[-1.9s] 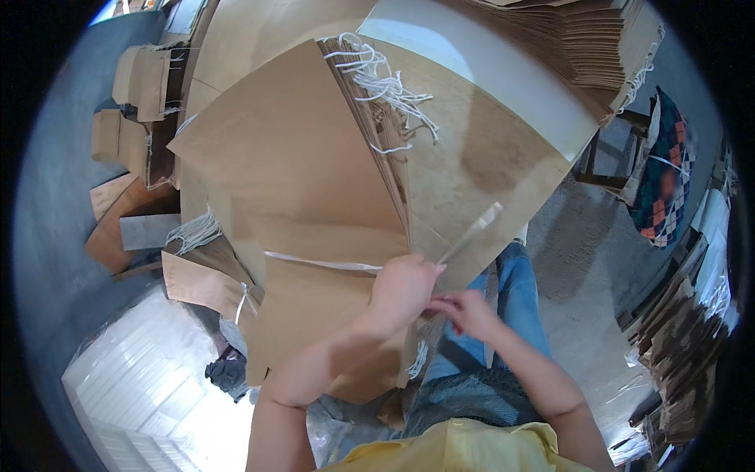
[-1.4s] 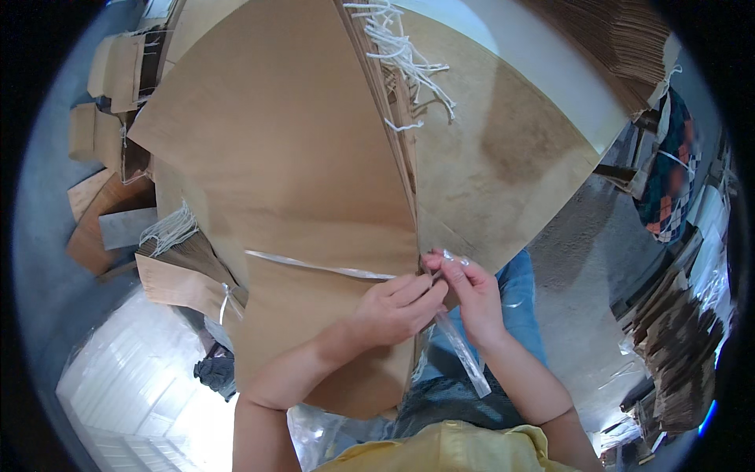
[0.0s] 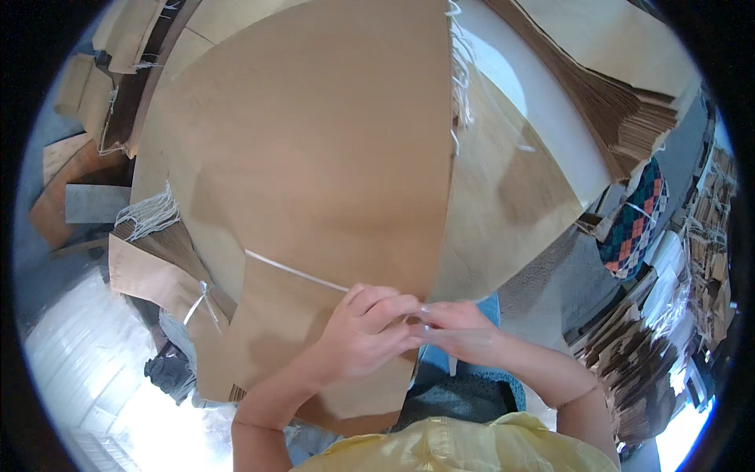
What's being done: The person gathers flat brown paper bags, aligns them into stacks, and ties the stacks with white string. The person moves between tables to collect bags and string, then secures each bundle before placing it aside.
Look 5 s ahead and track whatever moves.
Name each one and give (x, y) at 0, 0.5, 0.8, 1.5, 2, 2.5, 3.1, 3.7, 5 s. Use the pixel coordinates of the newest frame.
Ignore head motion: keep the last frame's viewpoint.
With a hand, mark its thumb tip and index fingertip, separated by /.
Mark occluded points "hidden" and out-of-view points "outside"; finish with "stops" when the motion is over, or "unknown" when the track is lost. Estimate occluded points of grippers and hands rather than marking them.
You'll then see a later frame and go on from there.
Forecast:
stack of brown paper bags: (330, 224) (337, 244) (341, 242) (348, 246) (335, 241) (310, 240) (192, 208) stops
white plastic string: (336, 287) (368, 293) (367, 290) (355, 285) (376, 285) (343, 284) (225, 240) stops
stack of brown paper bags: (602, 65) (602, 65) (602, 65) (602, 65) (602, 65) (602, 65) (602, 65) (602, 65) (492, 78)
left hand: (409, 327)/(413, 316) (429, 304)/(433, 288) (420, 305)/(429, 298) (421, 300)/(422, 300) (379, 299)/(373, 304) (285, 276)/(263, 261) (234, 257)/(222, 244) (595, 59)/(570, 36) (382, 60)/(373, 62)
right hand: (419, 332)/(409, 316) (456, 289)/(448, 265) (452, 315)/(448, 294) (441, 294)/(431, 285) (453, 284)/(452, 275) (447, 253)/(452, 248) (385, 217)/(375, 218) (671, 137)/(665, 137) (554, 204)/(548, 188)

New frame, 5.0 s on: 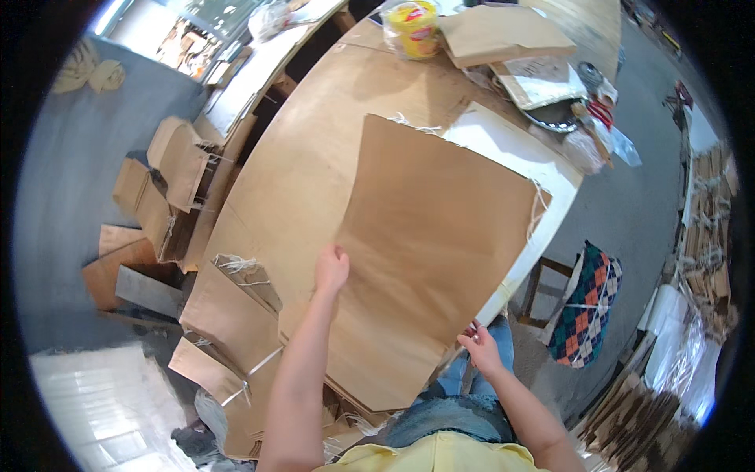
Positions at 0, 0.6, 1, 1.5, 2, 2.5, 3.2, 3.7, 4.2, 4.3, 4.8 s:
stack of brown paper bags: (413, 260) (417, 259) (418, 263) (417, 270) (423, 236) (423, 236) (405, 275) (418, 260) (405, 283) (405, 281) (415, 280)
white plastic string: hidden hidden hidden hidden (562, 257) (475, 145) (385, 240) (290, 343) (426, 320) (431, 319) (435, 316)
left hand: (346, 259)/(344, 257) (344, 264)/(340, 257) (345, 256)/(348, 248) (343, 253)/(341, 235) (500, 274)/(507, 285) (346, 129)/(349, 136) (317, 267)/(314, 275) (313, 346)/(306, 354) (458, 353)/(465, 344) (456, 352)/(461, 344) (464, 348)/(458, 347)
right hand: (460, 337)/(465, 324) (453, 324)/(472, 327) (460, 326)/(467, 317) (501, 331)/(502, 331) (607, 254)/(604, 273) (539, 217)/(528, 226) (503, 338)/(502, 342) (492, 329)/(490, 343) (485, 384)/(480, 400) (488, 384)/(485, 400) (491, 344)/(486, 338)

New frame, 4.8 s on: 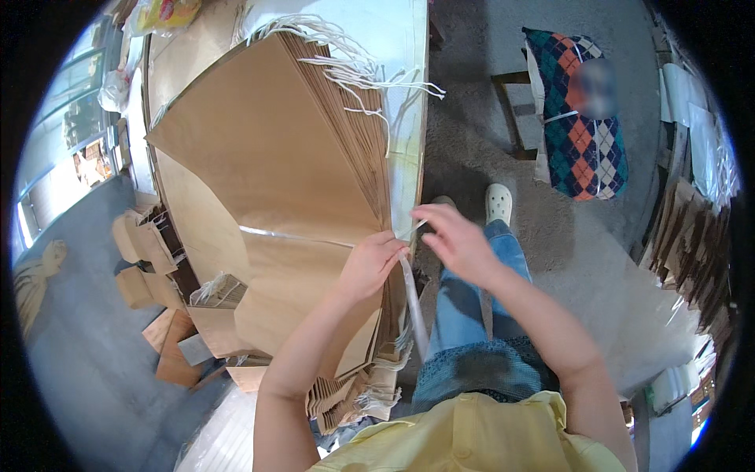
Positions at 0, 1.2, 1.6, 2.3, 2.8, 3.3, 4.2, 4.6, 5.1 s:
stack of brown paper bags: (307, 212) (308, 214) (303, 199) (305, 204) (310, 215) (316, 216) (324, 220) (307, 204) (304, 215)
white plastic string: (336, 243) (325, 244) (336, 248) (315, 255) (332, 247) (339, 250) (358, 234) (349, 212) (349, 212)
left hand: (405, 254)/(402, 253) (382, 273)/(380, 267) (367, 259)/(369, 279) (338, 281)/(340, 294) (397, 282)/(400, 259) (383, 279)/(386, 273) (371, 278)/(364, 279) (282, 286)/(273, 265) (314, 302)/(292, 282)
right hand: (427, 238)/(417, 232) (435, 220)/(418, 233) (410, 218)/(403, 244) (381, 292)/(387, 290) (413, 250)/(401, 254) (417, 291)/(409, 281) (420, 238)/(425, 232) (330, 333)/(308, 308) (369, 341)/(353, 323)

